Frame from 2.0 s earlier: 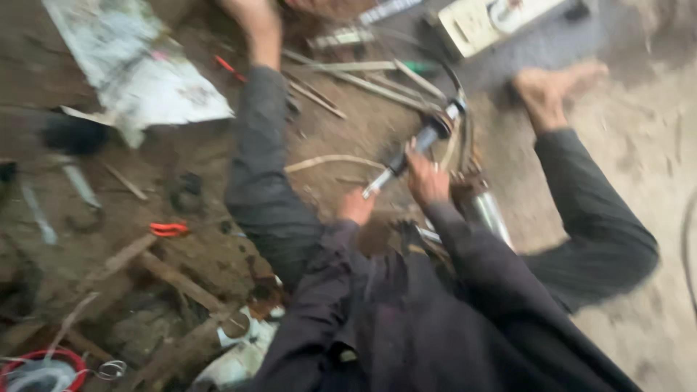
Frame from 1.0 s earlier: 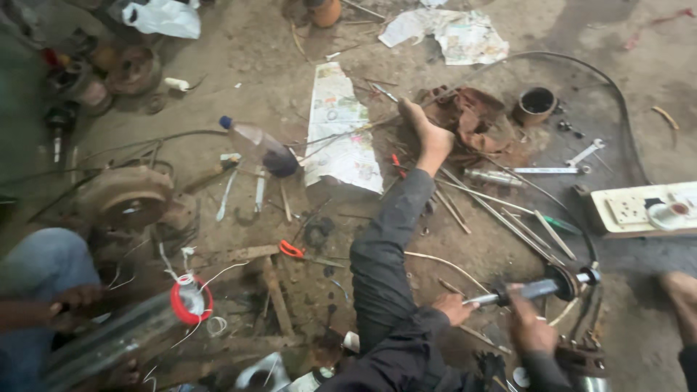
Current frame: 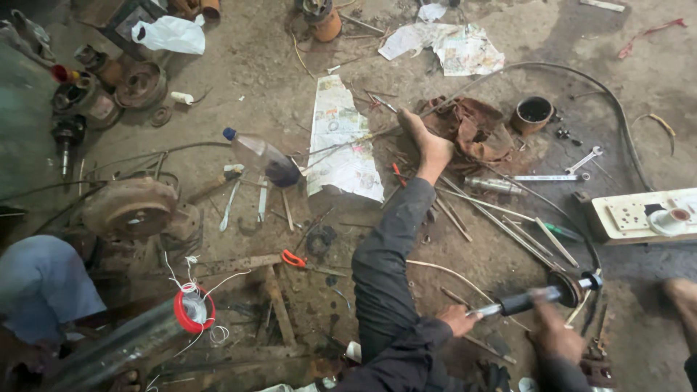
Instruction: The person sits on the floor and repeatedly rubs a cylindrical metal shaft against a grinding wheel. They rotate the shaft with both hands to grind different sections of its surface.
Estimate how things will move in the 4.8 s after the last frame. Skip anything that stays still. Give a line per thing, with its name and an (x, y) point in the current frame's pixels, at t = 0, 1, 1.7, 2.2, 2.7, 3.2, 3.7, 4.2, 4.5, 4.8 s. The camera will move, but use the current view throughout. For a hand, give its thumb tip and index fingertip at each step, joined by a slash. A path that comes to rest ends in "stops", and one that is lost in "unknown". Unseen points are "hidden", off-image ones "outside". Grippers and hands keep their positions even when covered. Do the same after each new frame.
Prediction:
metal rotor shaft with dark cylinder and disc: (527, 301) (509, 303) (474, 279) (465, 270) (475, 270) (482, 271) (480, 273) (481, 274) (475, 277) (470, 268)
small dark piece of sandpaper: (535, 296) hidden (481, 268) (475, 258) (457, 268) (462, 269) (477, 265) (467, 271) (490, 266) (480, 258)
left hand: (488, 314)/(469, 316) (476, 318)/(459, 326) (439, 288)/(428, 293) (431, 281)/(421, 285) (443, 279)/(433, 284) (446, 284)/(436, 287) (447, 283)/(436, 287) (446, 286)/(435, 288) (443, 285)/(433, 288) (437, 276)/(429, 279)
right hand: (524, 324)/(527, 284) (509, 319)/(522, 292) (477, 279)/(474, 258) (461, 279)/(470, 255) (466, 274)/(461, 253) (453, 279)/(454, 262) (476, 280)/(473, 257) (476, 280)/(474, 262) (481, 285)/(480, 261) (479, 271)/(473, 250)

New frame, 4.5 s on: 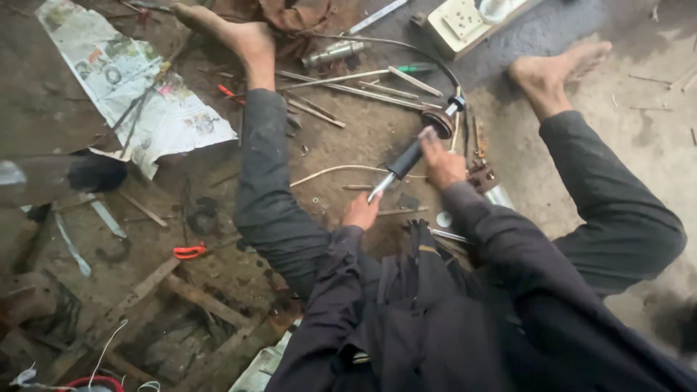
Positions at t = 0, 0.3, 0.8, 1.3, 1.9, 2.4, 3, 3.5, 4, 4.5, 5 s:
metal rotor shaft with dark cylinder and disc: (411, 157) (399, 149) (396, 143) (398, 147) (397, 151) (392, 153) (382, 150) (382, 150) (380, 161) stops
small dark piece of sandpaper: (426, 135) (409, 130) (394, 134) (383, 158) (403, 141) (393, 142) (376, 149) (367, 157) (392, 145) (400, 138) (407, 176)
left hand: (380, 191)/(370, 198) (368, 183)/(360, 189) (371, 174)/(362, 182) (373, 178)/(363, 185) (371, 181)/(357, 186) (363, 187)/(353, 194) (353, 183)/(346, 186) (351, 184)/(341, 186) (350, 192)/(336, 188) stops
right hand: (427, 166)/(412, 136) (415, 149)/(395, 126) (401, 152)/(380, 129) (399, 163)/(379, 140) (397, 153)/(380, 133) (397, 170)/(385, 140) (382, 167)/(365, 140) (386, 164)/(372, 144) (388, 174)/(375, 147) (401, 150)/(409, 130) (413, 179)/(415, 163)

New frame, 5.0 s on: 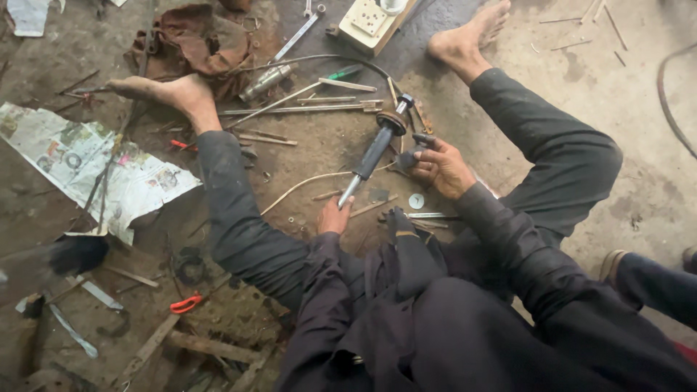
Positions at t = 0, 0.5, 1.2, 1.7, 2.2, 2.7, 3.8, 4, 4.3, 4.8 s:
metal rotor shaft with dark cylinder and disc: (375, 152) (376, 151) (373, 146) (368, 142) (366, 141) (368, 144) (364, 140) stops
small dark piece of sandpaper: (413, 155) (411, 142) (375, 135) (355, 155) (354, 156) hidden (357, 152) (352, 148) (356, 141) (372, 119)
left hand: (354, 195)/(344, 195) (355, 193)/(344, 196) (351, 187)/(343, 189) (347, 183)/(337, 187) (344, 183)/(336, 186) (349, 181)/(342, 191) (350, 172)/(344, 183) (348, 170)/(342, 180) (345, 172)/(340, 183) (347, 169)/(334, 179)
right hand: (420, 155)/(417, 138) (410, 147)/(409, 138) (382, 152)/(368, 135) (378, 156)/(355, 139) (379, 159)/(360, 141) (380, 149)/(361, 129) (369, 155)/(349, 136) (365, 152)/(345, 131) (364, 148)/(344, 128) (366, 129)/(359, 112)

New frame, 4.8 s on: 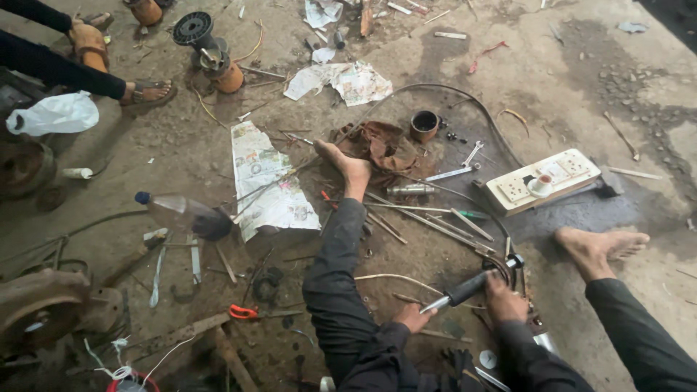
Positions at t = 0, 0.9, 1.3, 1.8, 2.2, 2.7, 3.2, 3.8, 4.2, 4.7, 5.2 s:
small dark piece of sandpaper: (491, 277) (484, 311) (483, 299) (489, 275) (488, 274) (447, 300) (484, 315) (478, 317) (476, 318) (484, 312) (475, 305)
left hand: (445, 305)/(424, 307) (444, 308)/(430, 311) (445, 308)/(425, 313) (442, 302)/(427, 307) (440, 304)/(426, 309) (440, 304)/(427, 310) (438, 302)/(425, 314) (435, 301)/(422, 309) (440, 307)/(424, 312) (441, 310)/(427, 311) (432, 316)/(421, 320)
right hand: (482, 282)/(481, 265) (483, 294)/(478, 295) (471, 281)/(473, 279) (471, 269)/(481, 278) (469, 269)/(485, 273) (433, 291)/(448, 287) (464, 301)/(473, 309) (459, 304)/(464, 309) (457, 305)/(463, 308) (469, 298)/(471, 299) (464, 299)/(466, 304)

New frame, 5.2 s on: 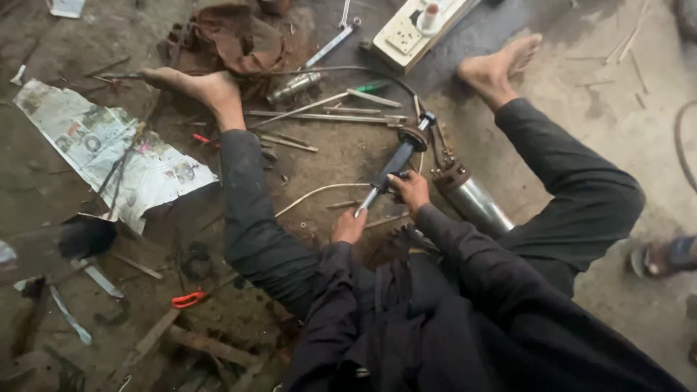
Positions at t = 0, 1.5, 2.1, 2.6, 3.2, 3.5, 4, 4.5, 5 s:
metal rotor shaft with dark cylinder and disc: (393, 167) (385, 160) (386, 146) (385, 154) (384, 151) (386, 149) (387, 155) (392, 150) (391, 156)
small dark piece of sandpaper: (401, 176) (398, 144) (386, 148) (403, 124) (396, 123) (384, 151) (401, 127) (382, 159) (409, 125)
left hand: (366, 207)/(359, 213) (365, 193)/(354, 200) (361, 184)/(352, 192) (365, 185)/(355, 195) (362, 181)/(353, 191) (365, 185)/(355, 196) (367, 187)/(356, 196) (369, 187)/(359, 195) (373, 186)/(362, 199)
right hand: (389, 176)/(393, 180) (378, 147)/(396, 145) (366, 145)/(379, 141) (381, 130)/(397, 125) (374, 129)/(388, 120) (371, 142)/(378, 127) (382, 133)/(398, 130) (376, 140)/(384, 124) (386, 134)/(398, 120)

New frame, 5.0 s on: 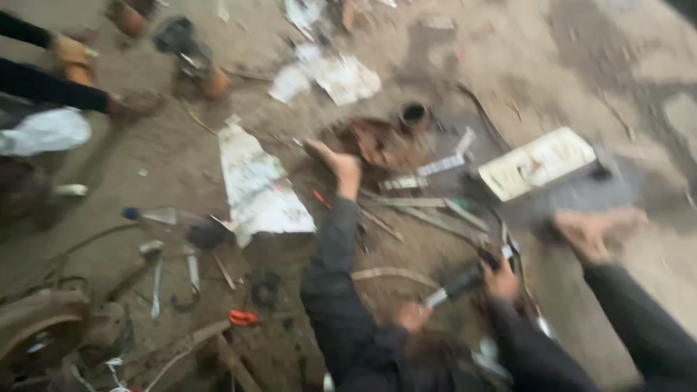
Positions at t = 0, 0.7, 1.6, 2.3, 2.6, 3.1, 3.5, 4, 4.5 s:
small dark piece of sandpaper: (490, 261) (489, 272) (490, 271) (495, 266) (487, 266) (480, 270) (484, 280) (462, 284) (481, 270)
left hand: (441, 301)/(426, 309) (433, 308)/(422, 314) (435, 306)/(424, 310) (430, 308)/(419, 308) stops
right hand: (467, 261)/(481, 253) (476, 275)/(486, 265) (486, 270)/(496, 266) (480, 273)/(488, 262) (474, 270)/(483, 267) (467, 268)/(477, 269) (471, 273)/(480, 272) (464, 277)/(472, 271) (474, 278)/(478, 265)

